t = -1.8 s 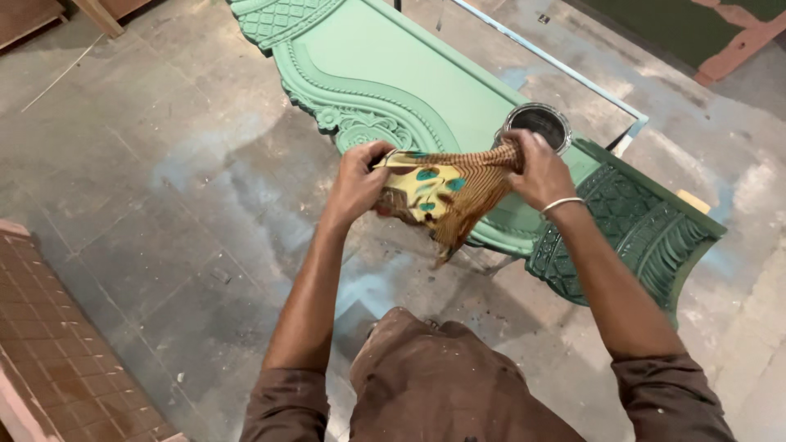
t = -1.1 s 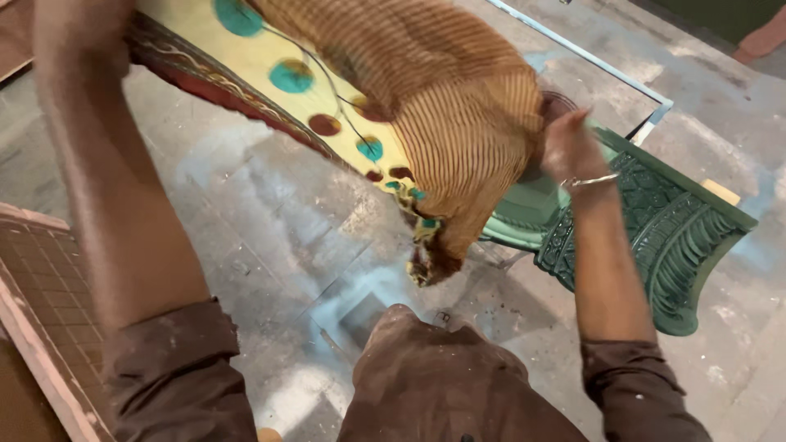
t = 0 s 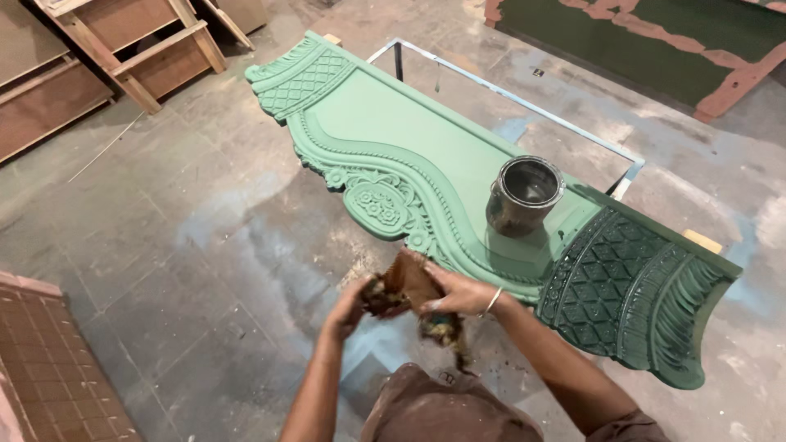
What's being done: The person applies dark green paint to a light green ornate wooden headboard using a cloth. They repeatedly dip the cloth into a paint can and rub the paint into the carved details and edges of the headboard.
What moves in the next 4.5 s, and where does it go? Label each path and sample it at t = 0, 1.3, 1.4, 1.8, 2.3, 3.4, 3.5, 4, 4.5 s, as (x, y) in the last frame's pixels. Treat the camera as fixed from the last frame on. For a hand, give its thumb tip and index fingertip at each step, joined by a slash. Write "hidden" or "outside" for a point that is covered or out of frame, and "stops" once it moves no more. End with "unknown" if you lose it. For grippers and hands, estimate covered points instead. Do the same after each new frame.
brown and yellow patterned cloth: (415, 295) (435, 309) (428, 308) (398, 302) (382, 303) (409, 261) (410, 268) (435, 248) (457, 249)
left hand: (368, 275)/(382, 278) (407, 300)/(414, 302) (395, 303)/(406, 306) (378, 284)/(388, 285) (362, 278)/(366, 276) (402, 245)/(402, 233) (410, 239)/(410, 227) (425, 239)/(423, 236) (444, 237)/(446, 238)
right hand: (423, 312)/(420, 253) (447, 301)/(441, 296) (434, 302)/(428, 295) (429, 293)/(426, 294) (399, 288)/(399, 288) (418, 246)/(416, 241) (430, 247)/(425, 245) (449, 239)/(446, 237) (464, 250)/(467, 244)

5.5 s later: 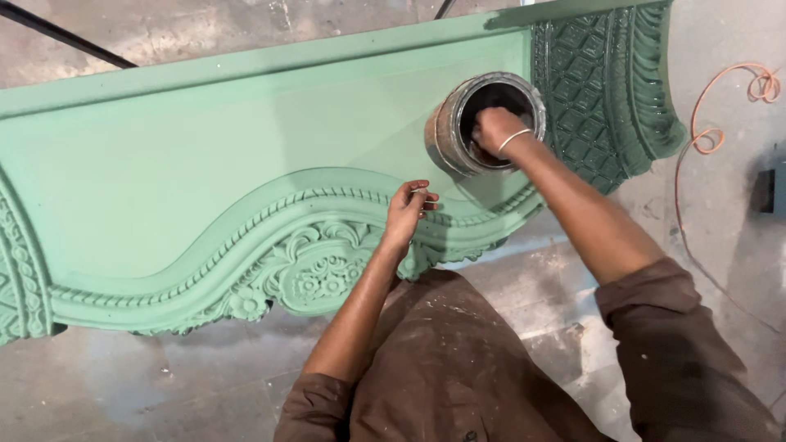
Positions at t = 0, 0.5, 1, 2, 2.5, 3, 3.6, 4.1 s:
brown and yellow patterned cloth: (481, 145) (508, 134) (484, 141) (521, 138) (513, 196) (516, 203) (544, 180) (525, 176)
left hand: (423, 192)/(427, 185) (417, 192)/(421, 186) (416, 198)/(420, 192) (416, 214)/(416, 206) (400, 215)/(394, 198) (400, 194)/(390, 170) (399, 189)/(387, 163) (419, 182)/(407, 157)
right hand: (476, 134)/(482, 123) (504, 135)/(505, 126) (477, 135)/(475, 117) (520, 134)/(518, 118) (516, 190)/(508, 174) (506, 212)/(512, 200) (542, 187)/(542, 172) (526, 187)/(525, 170)

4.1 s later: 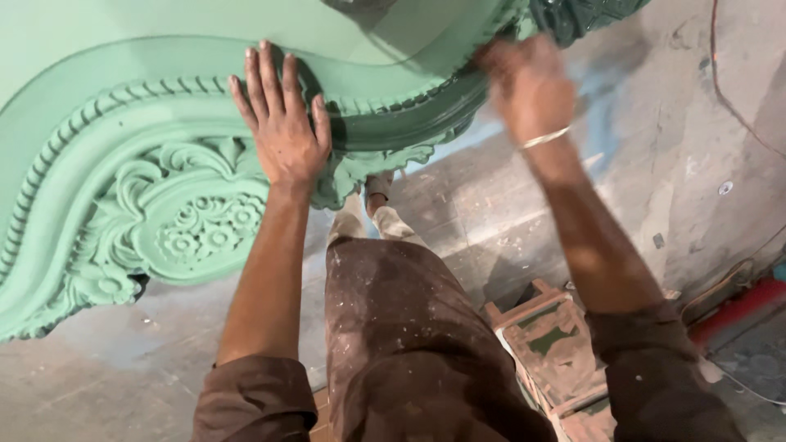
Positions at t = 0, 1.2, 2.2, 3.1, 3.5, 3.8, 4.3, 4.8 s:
brown and yellow patterned cloth: (496, 59) (505, 86) (570, 24) (423, 115) outside outside outside outside
left hand: (317, 96)/(286, 54) (329, 90)/(294, 45) (329, 89)/(293, 46) (230, 130)/(183, 86) (223, 139)/(175, 94) (218, 145)/(168, 96) (223, 157)/(171, 113) (219, 160)/(168, 115)
right hand: (499, 78)/(496, 47) (513, 100)/(507, 78) (572, 29)/(561, 19) (444, 138)/(407, 119) outside outside outside outside

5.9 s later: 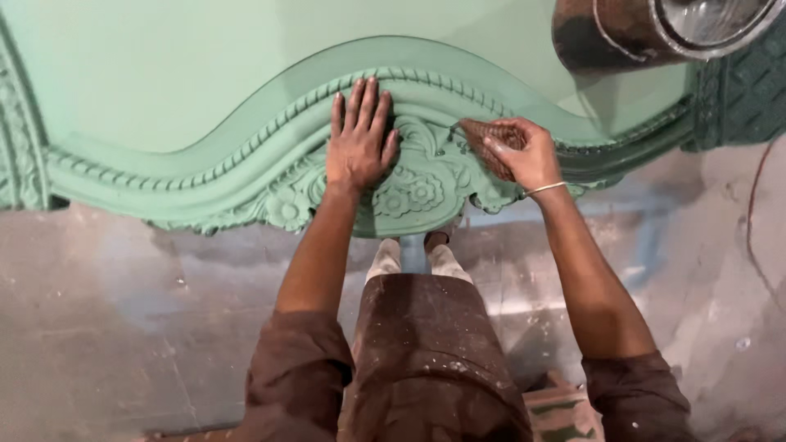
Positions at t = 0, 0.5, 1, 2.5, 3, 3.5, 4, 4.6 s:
brown and yellow patterned cloth: (491, 144) (446, 104) (559, 137) (533, 104) (473, 73) outside outside (653, 127)
left hand: (393, 134)/(381, 93) (388, 126)/(380, 84) (386, 121)/(378, 83) (380, 120)/(362, 75) (379, 117)/(363, 79) (388, 118)/(370, 79) (425, 124)/(398, 96) (497, 128)/(474, 96)
right hand: (495, 142)/(500, 128) (446, 117)/(450, 92) (543, 135)/(554, 122) (523, 112)/(522, 88) (479, 89)/(477, 71) (728, 21)/outside outside (654, 125)/(645, 107)

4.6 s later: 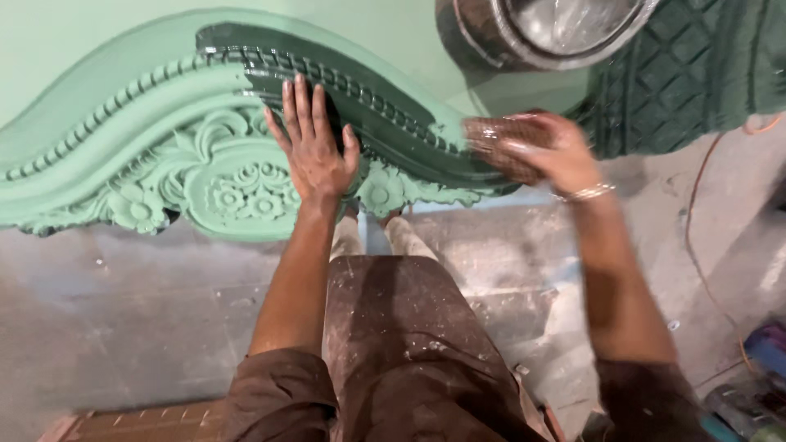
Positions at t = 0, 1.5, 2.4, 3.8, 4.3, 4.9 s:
brown and yellow patterned cloth: (507, 145) (576, 117) (543, 120) (463, 110) (221, 11) (469, 153)
left hand: (346, 126)/(315, 85) (354, 118)/(331, 83) (353, 118)/(328, 82) (327, 118)/(296, 75) (213, 105)/(159, 63) (233, 93)/(182, 44)
right hand: (504, 143)/(504, 120) (584, 137)/(585, 121) (534, 138)/(530, 120) (474, 132)/(457, 95) (234, 50)/(215, 29) (477, 141)/(480, 118)

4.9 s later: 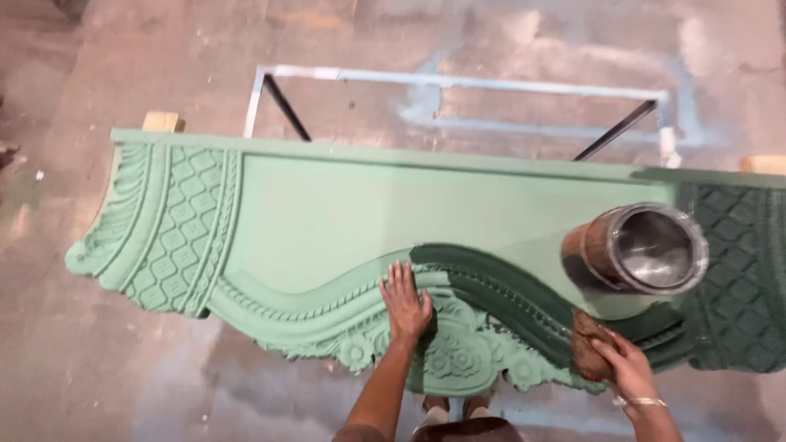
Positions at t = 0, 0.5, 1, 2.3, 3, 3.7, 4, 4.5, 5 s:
brown and yellow patterned cloth: (591, 345) (661, 258) hidden (478, 255) (379, 268) (330, 262) (255, 286) (268, 286) (253, 288)
open metal paint can: (635, 249) (635, 249) (623, 255) (459, 182) (454, 188) stops
left hand: (424, 287)/(407, 259) (540, 274)/(523, 250) (592, 249)/(573, 240) (442, 201)/(413, 187) (380, 191)/(360, 176) (263, 289)/(250, 272) (232, 282)/(218, 266) (208, 261)/(196, 246) (197, 263)/(183, 249)
right hand: (598, 335)/(595, 319) (664, 269)/(667, 238) (609, 258)/(607, 254) (493, 255)/(490, 245) (371, 280)/(367, 268) (342, 277)/(325, 265) (262, 298)/(250, 287) (277, 296)/(258, 289) (258, 294)/(245, 286)

